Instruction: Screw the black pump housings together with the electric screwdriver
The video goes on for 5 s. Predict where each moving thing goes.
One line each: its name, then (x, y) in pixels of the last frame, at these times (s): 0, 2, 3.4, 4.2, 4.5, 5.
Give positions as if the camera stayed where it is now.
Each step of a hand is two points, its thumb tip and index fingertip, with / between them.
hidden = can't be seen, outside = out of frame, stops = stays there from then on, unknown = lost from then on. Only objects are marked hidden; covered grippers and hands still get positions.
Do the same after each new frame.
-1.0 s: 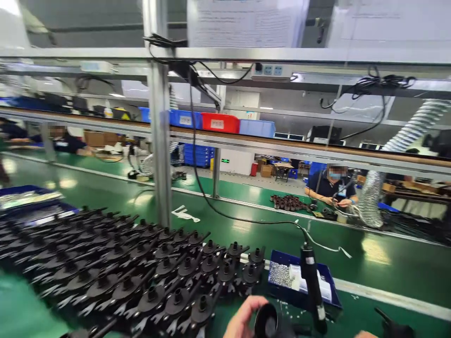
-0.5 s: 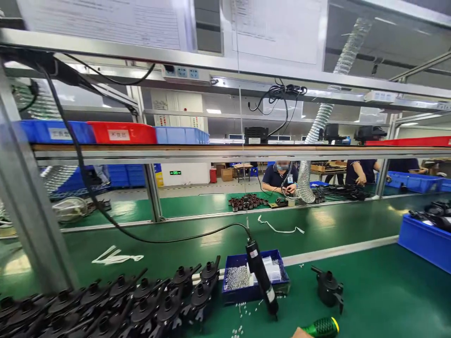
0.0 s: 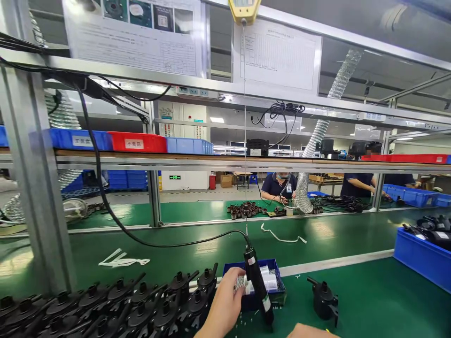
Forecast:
black pump housing: (323, 300) (323, 300) (323, 300) (309, 270) outside (251, 334)
left hand: (249, 290)/(248, 281) (264, 265)/(255, 274) (256, 262)/(255, 261) outside/(263, 326) outside/(259, 307) outside/(252, 308)

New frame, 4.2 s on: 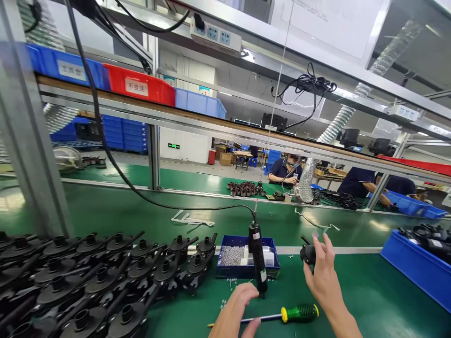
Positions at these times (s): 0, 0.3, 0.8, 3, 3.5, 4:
black pump housing: (309, 253) (269, 308) (249, 301) (288, 293) hidden hidden
left hand: (261, 315)/(260, 295) (267, 334)/(259, 279) (252, 311)/(251, 279) unknown
right hand: (307, 258)/(311, 237) (280, 302)/(293, 246) (278, 283)/(282, 258) (276, 331)/(297, 265) unknown

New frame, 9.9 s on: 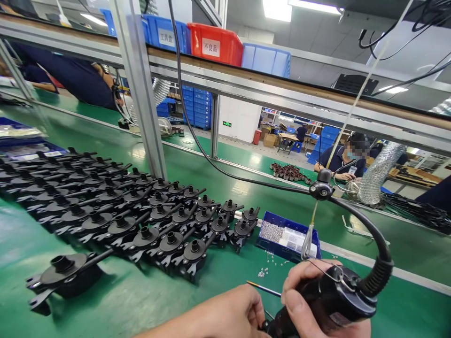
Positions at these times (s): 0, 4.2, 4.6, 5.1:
black electric screwdriver: (326, 302) (319, 283) (347, 283) (329, 277)
right hand: (293, 288)/(305, 272) (296, 272)/(302, 254) (329, 257)/(339, 244) (314, 257)/(326, 239)

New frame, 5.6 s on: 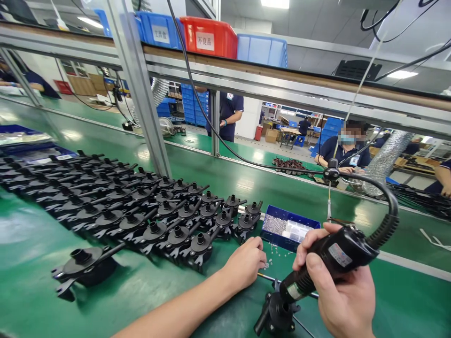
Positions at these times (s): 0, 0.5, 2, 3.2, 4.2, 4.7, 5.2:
black electric screwdriver: (326, 264) (315, 264) (302, 263) (309, 268) (313, 269) (322, 269) (305, 262)
left hand: (262, 263)/(263, 271) (256, 307)/(254, 306) (285, 327)/(270, 319) (290, 332)/(270, 319) unknown
right hand: (310, 248)/(324, 230) (304, 253)/(313, 232) (294, 264)/(299, 238) (344, 271)/(303, 243) (302, 263)/(305, 242) (303, 252)/(307, 242) (287, 248)/(290, 243)

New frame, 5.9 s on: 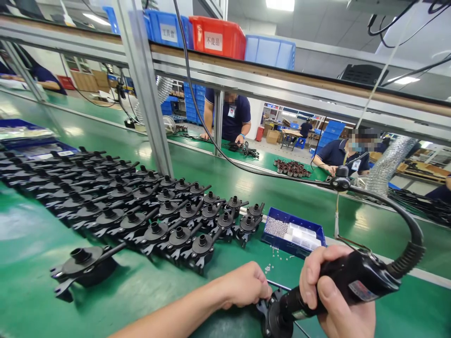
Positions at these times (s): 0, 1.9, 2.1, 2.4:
black pump housing: (276, 317) (282, 326) (281, 326) (284, 323)
black electric screwdriver: (337, 288) (317, 275) (314, 273) (318, 271)
left hand: (273, 299)/(263, 302) outside/(270, 313) outside/(268, 312) (279, 301)/(272, 290)
right hand: (324, 271)/(323, 260) (302, 262)/(304, 249) (299, 269)/(301, 251) (293, 257)/(304, 244)

